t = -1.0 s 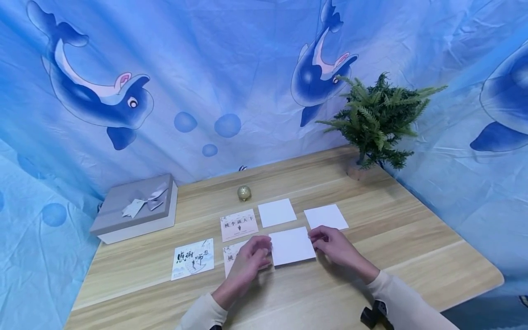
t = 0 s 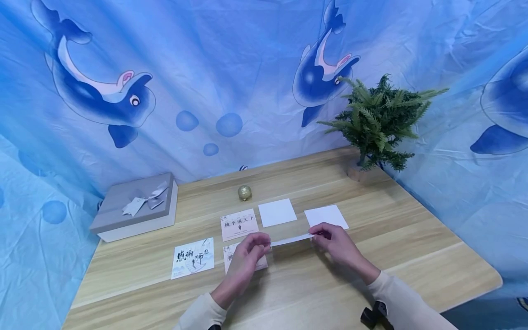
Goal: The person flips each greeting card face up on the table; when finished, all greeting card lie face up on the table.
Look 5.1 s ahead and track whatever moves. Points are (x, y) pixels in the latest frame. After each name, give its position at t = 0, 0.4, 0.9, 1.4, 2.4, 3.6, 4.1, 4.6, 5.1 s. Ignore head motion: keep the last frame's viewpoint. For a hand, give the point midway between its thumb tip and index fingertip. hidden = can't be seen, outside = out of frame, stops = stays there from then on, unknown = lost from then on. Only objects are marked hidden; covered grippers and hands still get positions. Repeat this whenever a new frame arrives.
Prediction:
left hand: (261, 244) (261, 244) (260, 243) (260, 245) (259, 246) (261, 248) (262, 249) (259, 246) (245, 222)
right hand: (308, 239) (309, 237) (311, 236) (311, 235) (308, 235) (304, 242) (304, 241) (307, 234) (297, 214)

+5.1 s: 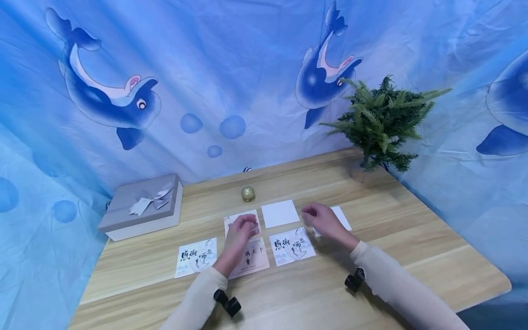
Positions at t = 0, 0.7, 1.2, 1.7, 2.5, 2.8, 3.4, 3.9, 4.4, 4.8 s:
left hand: (248, 222) (254, 206) stops
right hand: (299, 214) (292, 206) (290, 208) (290, 210) (292, 208) (293, 205) (292, 204) (293, 202) stops

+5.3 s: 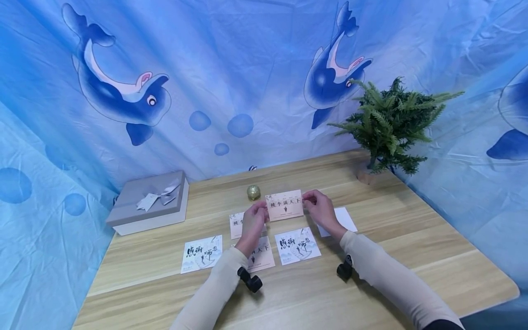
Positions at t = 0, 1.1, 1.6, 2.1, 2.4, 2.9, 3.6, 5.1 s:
left hand: (260, 207) (263, 211) (264, 212) (265, 213) (265, 214) (267, 214) (297, 215) (311, 221)
right hand: (301, 200) (299, 204) (299, 206) (298, 206) (298, 206) (298, 207) (332, 208) (348, 212)

